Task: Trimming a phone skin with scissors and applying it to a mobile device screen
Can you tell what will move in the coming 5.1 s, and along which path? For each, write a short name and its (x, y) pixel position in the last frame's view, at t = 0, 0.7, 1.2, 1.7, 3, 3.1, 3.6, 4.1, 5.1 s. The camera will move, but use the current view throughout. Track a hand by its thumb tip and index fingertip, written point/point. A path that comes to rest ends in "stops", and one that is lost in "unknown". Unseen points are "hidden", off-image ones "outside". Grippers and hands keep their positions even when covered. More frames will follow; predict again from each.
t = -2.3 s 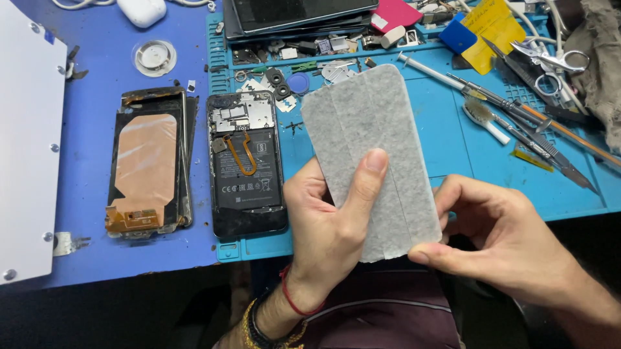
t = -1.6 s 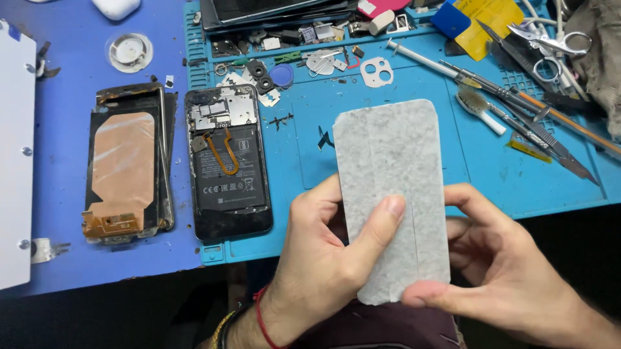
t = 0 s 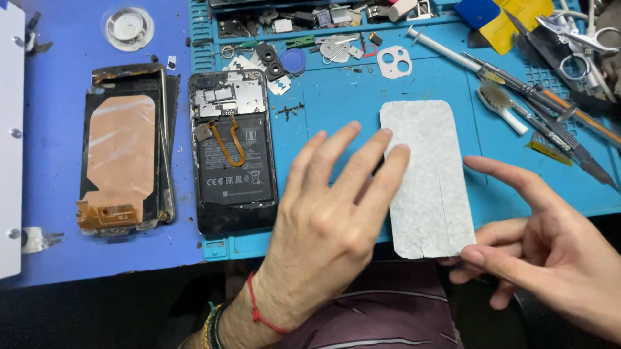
phone screen covered with white mottled film: (428, 179) (435, 167) (435, 167) (435, 167) (433, 160) (437, 162) (433, 173) stops
small white camera-cutout piece with holes: (394, 62) (394, 62) (394, 62) (394, 62) (500, 80) (526, 107) (494, 146) (455, 160) (444, 111)
left hand: (380, 194)/(400, 150) (368, 195)/(406, 188) (375, 194)/(405, 189) (394, 202)/(407, 190) (478, 228)/(480, 210) (478, 223)/(478, 213) (465, 230)/(472, 210) (464, 234)/(467, 209) (448, 245)/(459, 223)

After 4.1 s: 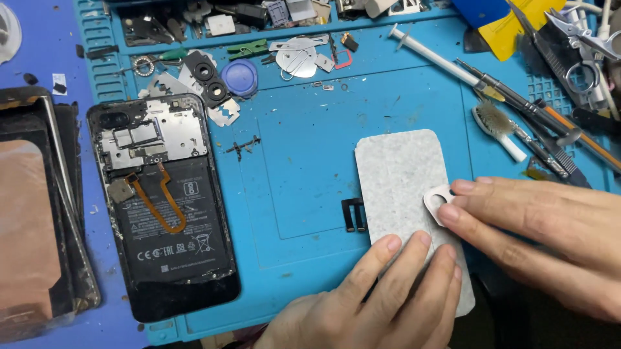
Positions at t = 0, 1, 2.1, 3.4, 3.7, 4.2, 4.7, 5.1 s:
small white camera-cutout piece with holes: (440, 205) (429, 152) (430, 167) (432, 150) (431, 144) (431, 242) (402, 149) (407, 190)
left hand: (450, 310)/(453, 271) (431, 323)/(442, 282) (440, 328)/(437, 297) (459, 332)/(442, 313) (456, 331)/(443, 311) (439, 343)/(431, 306) (432, 339)/(431, 305) (432, 341)/(427, 309)
right hand: (507, 259)/(451, 211) (475, 216)/(430, 179) (471, 237)/(434, 196) (466, 204)/(437, 176) (462, 195)/(437, 170) (477, 296)/(431, 242) (448, 202)/(412, 179) (456, 244)/(415, 209)

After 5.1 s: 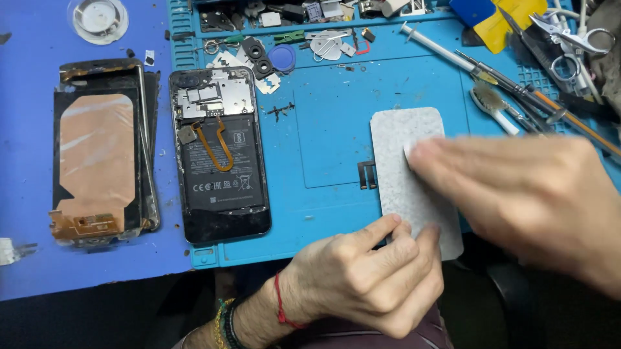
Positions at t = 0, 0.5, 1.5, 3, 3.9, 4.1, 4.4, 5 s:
small white camera-cutout piece with holes: (411, 151) (405, 142) (392, 129) (409, 150) stops
left hand: (430, 266)/(428, 252) (431, 266)/(422, 261) (428, 267)/(410, 279) (426, 259)/(421, 258) (427, 267)/(424, 261) stops
right hand: (451, 191)/(418, 166) (441, 174)/(410, 154) (424, 167)/(398, 142) (489, 223)/(473, 195) (501, 269)/(507, 261) (507, 278)/(504, 258) (498, 275)/(498, 262) (489, 248)/(481, 238)

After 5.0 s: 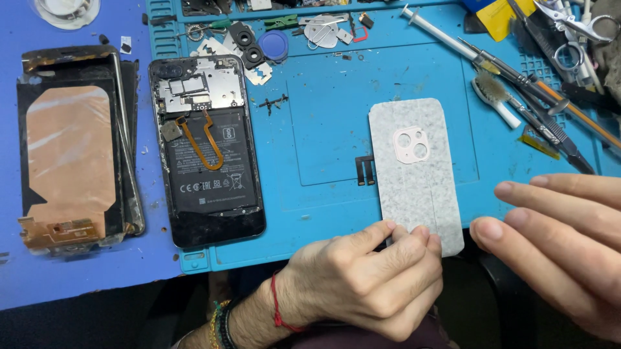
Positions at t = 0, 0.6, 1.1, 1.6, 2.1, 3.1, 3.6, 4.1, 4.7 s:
phone screen covered with white mottled film: (415, 179) (417, 186) (417, 189) (420, 200) (425, 199) (415, 180) (417, 186) stops
small white camera-cutout piece with holes: (411, 145) (410, 148) (412, 137) (420, 181) (417, 180) (389, 112) (403, 132) (416, 117) (401, 193)
left hand: (433, 271)/(427, 264) (436, 280)/(426, 269) (395, 240)/(410, 243) (416, 239)/(428, 245) (445, 270)/(419, 276) (435, 277)/(421, 274) (437, 272)/(416, 290) (438, 278)/(420, 286) (439, 276)/(417, 291)
right hand: (492, 248)/(485, 238) (420, 166)/(412, 135) (444, 180)/(418, 152) (469, 222)/(419, 177) (462, 214)/(422, 175) (410, 149)/(397, 139) (453, 194)/(412, 158) (411, 125)/(419, 100) (444, 243)/(402, 197)

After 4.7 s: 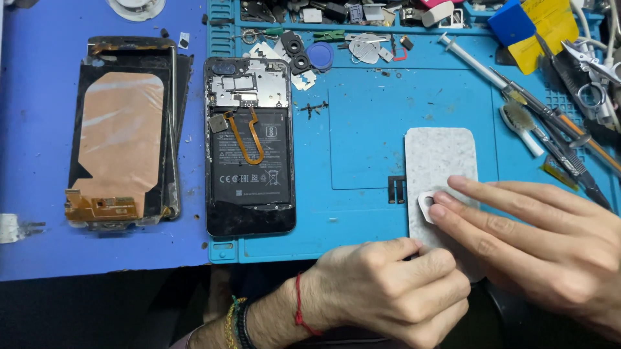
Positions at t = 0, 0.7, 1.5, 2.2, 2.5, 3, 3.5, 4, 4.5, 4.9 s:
phone screen covered with white mottled film: (445, 202) (453, 208) (451, 201) (461, 223) (462, 224) (459, 206) stops
small white camera-cutout piece with holes: (430, 207) (425, 198) (432, 220) (441, 172) (441, 168) (441, 232) (435, 206) (441, 139) (444, 206) (459, 168)
left hand: (461, 288)/(436, 302) (470, 290)/(437, 307) (440, 277)/(447, 280) (457, 270)/(453, 284) (469, 279)/(455, 287) (478, 290)/(440, 309) (476, 290)/(442, 308) (472, 286)/(446, 299) (474, 289)/(446, 302) (480, 291)/(453, 298)
right hand: (469, 257)/(431, 209) (471, 229)/(432, 199) (465, 262)/(437, 217) (483, 222)/(445, 185) (479, 225)/(441, 187) (482, 256)/(449, 226) (485, 242)/(442, 207) (483, 193)/(447, 164) (492, 237)/(456, 202) (497, 230)/(466, 194)

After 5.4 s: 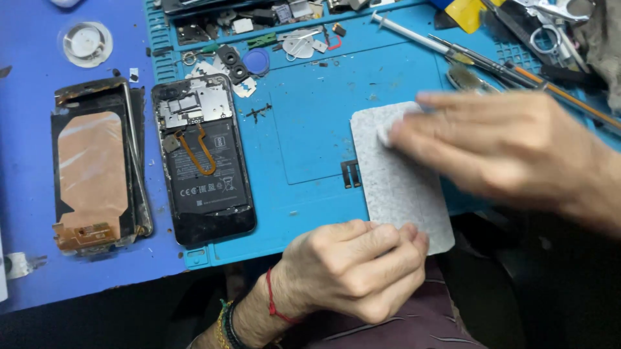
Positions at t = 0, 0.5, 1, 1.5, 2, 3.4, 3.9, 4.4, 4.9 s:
small white camera-cutout piece with holes: (384, 135) (389, 210) (404, 215) (410, 123) (415, 155) (423, 187) (418, 217) (408, 206) (399, 195)
left hand: (422, 250)/(412, 259) (423, 254)/(414, 257) (427, 258)/(412, 263) (434, 242)/(432, 242) (436, 242)/(427, 246) (435, 241)/(430, 243) (428, 248)/(418, 251) (423, 254)/(422, 249) (412, 259)/(406, 259)
right hand: (424, 173)/(398, 152) (429, 219)/(400, 191) (451, 237)/(414, 204) (435, 174)/(414, 153) (451, 175)/(428, 158) (461, 203)/(434, 176) (462, 240)/(429, 207) (454, 212)/(421, 177) (454, 242)/(409, 206)

